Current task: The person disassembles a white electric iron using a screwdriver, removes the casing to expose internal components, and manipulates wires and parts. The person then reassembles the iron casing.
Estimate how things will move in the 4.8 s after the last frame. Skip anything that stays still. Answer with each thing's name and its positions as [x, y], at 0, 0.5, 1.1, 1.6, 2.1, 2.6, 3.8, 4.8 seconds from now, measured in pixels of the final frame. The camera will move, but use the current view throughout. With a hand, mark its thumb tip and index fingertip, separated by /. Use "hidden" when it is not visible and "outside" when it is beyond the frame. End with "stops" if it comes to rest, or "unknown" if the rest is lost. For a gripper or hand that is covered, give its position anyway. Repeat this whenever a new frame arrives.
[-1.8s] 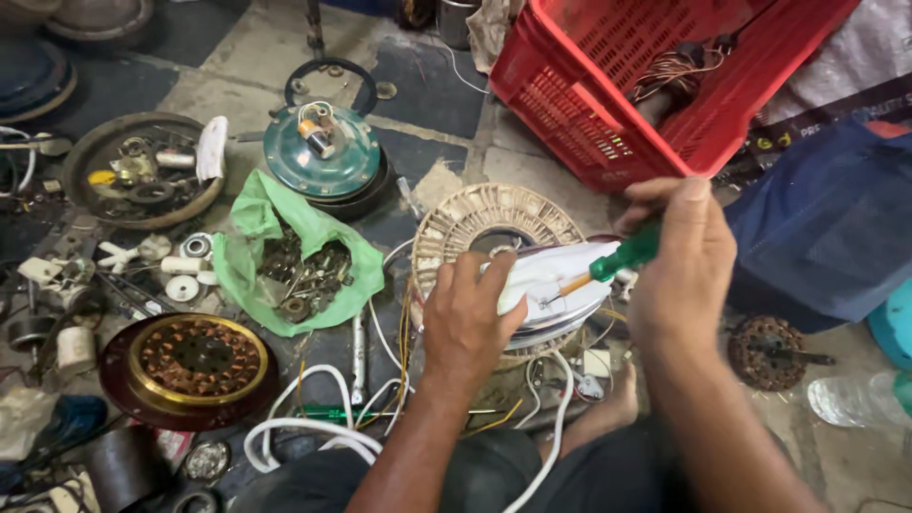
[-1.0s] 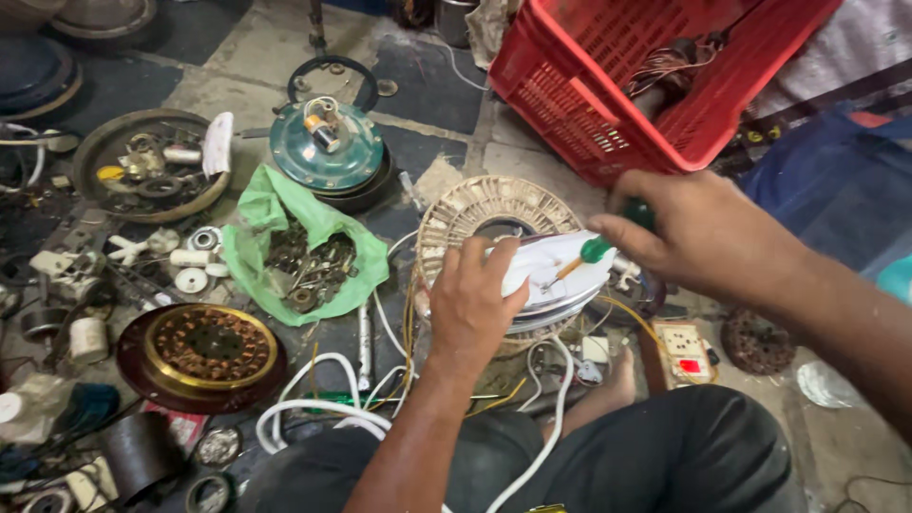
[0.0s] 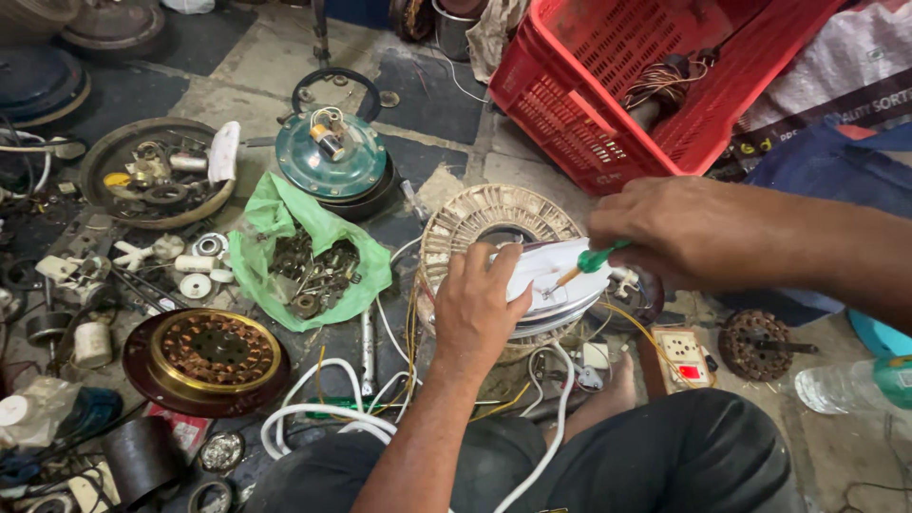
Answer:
white iron casing with handle and chrome skirt: [551, 284] [553, 283] [552, 283] [553, 283] [547, 285] [546, 285] [513, 284] [507, 277]
left hand: [528, 291]/[516, 247] [528, 291]/[516, 248] [528, 291]/[517, 247] [528, 292]/[517, 247] [526, 300]/[515, 249] [521, 301]/[512, 252] [542, 298]/[532, 296] [545, 293]/[534, 275]
right hand: [606, 270]/[598, 250] [609, 267]/[584, 244] [610, 273]/[608, 249] [626, 187]/[602, 202] [649, 174]/[598, 210] [637, 177]/[581, 217] [585, 254]/[590, 236] [568, 219]/[566, 219]

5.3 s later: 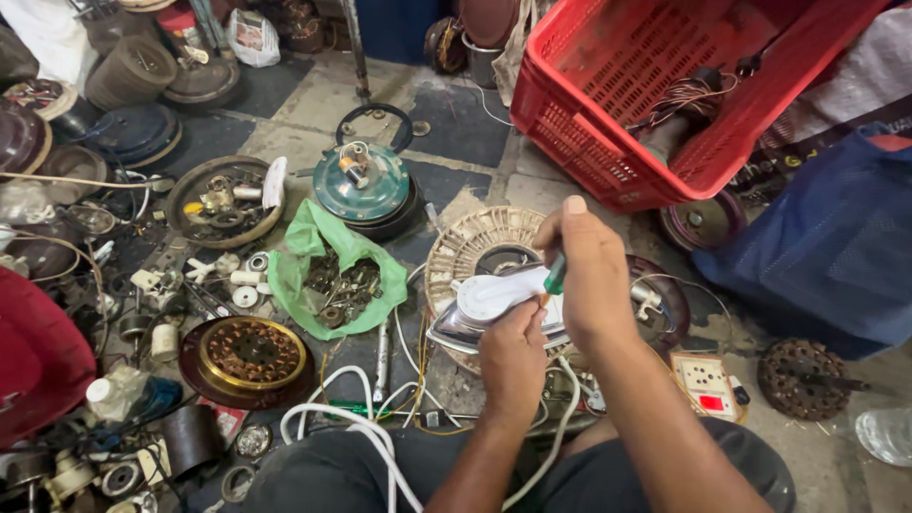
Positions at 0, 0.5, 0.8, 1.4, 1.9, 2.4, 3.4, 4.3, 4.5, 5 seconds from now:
green-handled screwdriver with orange shaft: [554, 282] [563, 286] [562, 284] [564, 281] [558, 284] [547, 286] [569, 291] [577, 286] [575, 284] [568, 285]
white iron casing with handle and chrome skirt: [506, 301] [506, 297] [505, 299] [504, 295] [502, 297] [504, 296] [519, 295] stops
right hand: [583, 208]/[546, 252] [612, 212]/[558, 243] [596, 206]/[548, 247] [593, 217]/[547, 255] [590, 209]/[552, 243] [539, 241]/[552, 246] [589, 296]/[557, 280] [581, 301]/[561, 283] [593, 290]/[577, 270] [593, 292]/[572, 278]

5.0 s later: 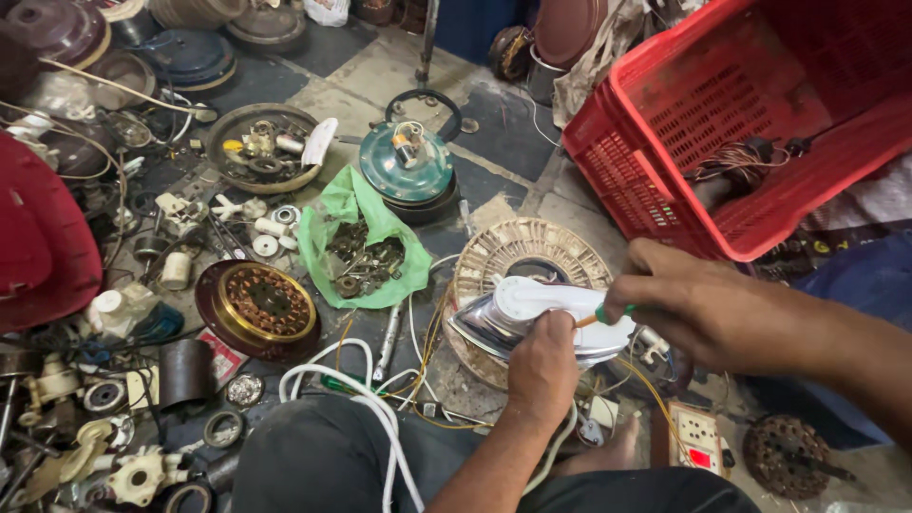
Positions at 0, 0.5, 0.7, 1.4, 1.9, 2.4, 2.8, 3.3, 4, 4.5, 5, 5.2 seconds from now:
green-handled screwdriver with orange shaft: [604, 313] [613, 306] [612, 308] [616, 314] [641, 309] [703, 362] [658, 296] [679, 379] hidden hidden [645, 422] [646, 421]
white iron casing with handle and chrome skirt: [542, 308] [546, 306] [545, 309] [547, 307] [547, 304] [544, 305] [577, 285] [710, 295] [762, 357] [756, 373] [761, 365] [758, 361]
metal iron soleplate with thermostat: [480, 346] [480, 346] [480, 346] [480, 346] [480, 346] [480, 346] [529, 340] [542, 326] [533, 339] [532, 339] [540, 336] [540, 335]
left hand: [568, 334]/[568, 322] [565, 337]/[570, 323] [565, 339]/[571, 324] [571, 334]/[571, 325] [567, 334]/[573, 325] [483, 349]/[486, 337] [450, 334]/[447, 304] [454, 346]/[451, 313] [442, 361]/[444, 333] [444, 360]/[444, 335] [450, 355]/[449, 330] [462, 349]/[458, 320]
right hand: [629, 326]/[609, 308] [637, 320]/[614, 296] [638, 313]/[615, 287] [637, 324]/[631, 308] [673, 314]/[664, 281] [583, 322]/[588, 273] [633, 288]/[645, 260] [719, 332]/[721, 320] [776, 357]/[738, 335] [761, 353]/[722, 334] [763, 340]/[724, 325] [763, 335]/[726, 320]

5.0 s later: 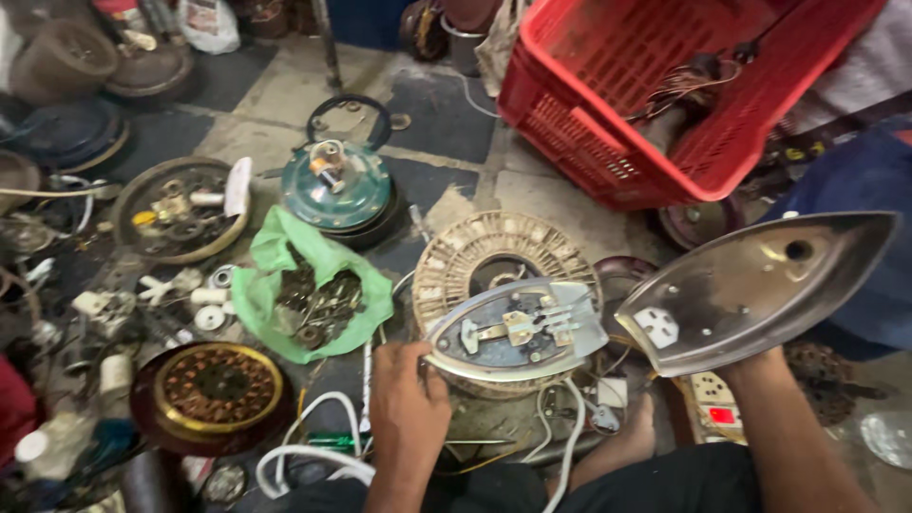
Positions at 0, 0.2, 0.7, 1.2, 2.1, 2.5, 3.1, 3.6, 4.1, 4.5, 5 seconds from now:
green-handled screwdriver with orange shaft: [654, 376] [654, 375] [660, 367] [661, 372] [711, 291] [722, 326] [740, 381] [740, 382] [635, 402] [626, 375] [627, 369]
white iron casing with handle and chrome skirt: [755, 288] [751, 286] [735, 280] [734, 281] [715, 247] [665, 291] [644, 311] [643, 310] [666, 307] stops
metal iron soleplate with thermostat: [517, 329] [516, 329] [517, 330] [521, 331] [521, 330] [513, 331] [513, 329] [515, 327] [513, 333] [526, 311] [532, 310]
left hand: [432, 372]/[423, 347] [442, 364]/[429, 335] [471, 335]/[459, 323] [471, 335]/[469, 316] [483, 348]/[478, 317] [539, 388]/[530, 342] [541, 398]/[539, 351] [533, 377]/[524, 345] [426, 338]/[417, 340] [425, 324]/[424, 308] [430, 335]/[430, 323]
right hand: [751, 261]/[709, 256] [751, 257]/[709, 251] [746, 275]/[717, 264] [742, 283]/[719, 270] [745, 275]/[763, 276] [692, 291]/[725, 290] [650, 308]/[677, 294] [652, 307]/[673, 289] [593, 330]/[590, 332] [611, 321]/[612, 305] [612, 315]/[615, 308]

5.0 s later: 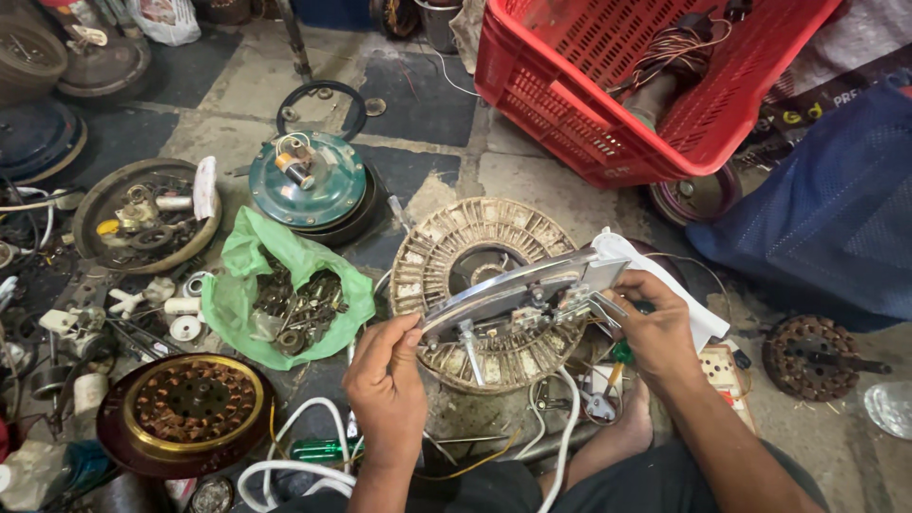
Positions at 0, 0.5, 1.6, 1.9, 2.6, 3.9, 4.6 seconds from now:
metal iron soleplate with thermostat: [520, 296] [518, 298] [516, 304] [508, 313] stops
right hand: [605, 296]/[609, 288] [599, 298]/[603, 283] [599, 298]/[599, 281] [597, 309]/[596, 288] [587, 306]/[582, 299] stops

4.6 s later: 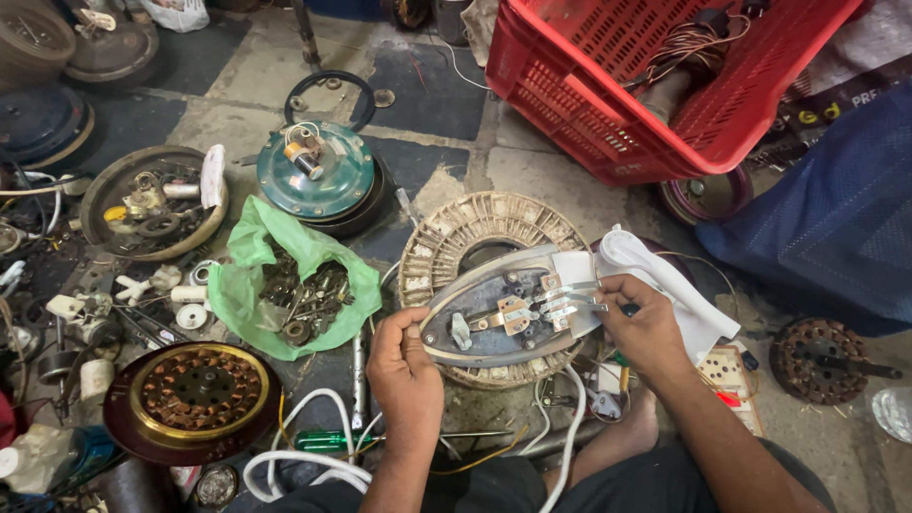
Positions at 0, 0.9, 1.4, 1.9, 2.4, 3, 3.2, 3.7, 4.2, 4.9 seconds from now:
green-handled screwdriver with orange shaft: [623, 359] [625, 365] [626, 367] [633, 362] [642, 343] [647, 344] [653, 342] [668, 295] [613, 280] [610, 269]
left hand: [411, 328]/[422, 312] [410, 330]/[416, 313] [411, 326]/[410, 309] [429, 335]/[424, 303] [537, 374]/[515, 318] [541, 370]/[524, 320] [540, 368]/[525, 317] [544, 369]/[526, 323] stops
right hand: [592, 301]/[592, 294] [593, 310]/[587, 294] [586, 303]/[583, 295] [612, 289]/[616, 275] [637, 275]/[643, 257] [645, 272]/[650, 257] [669, 263]/[668, 251] [778, 196]/[765, 193] [691, 183]/[675, 181] [683, 170]/[668, 170]

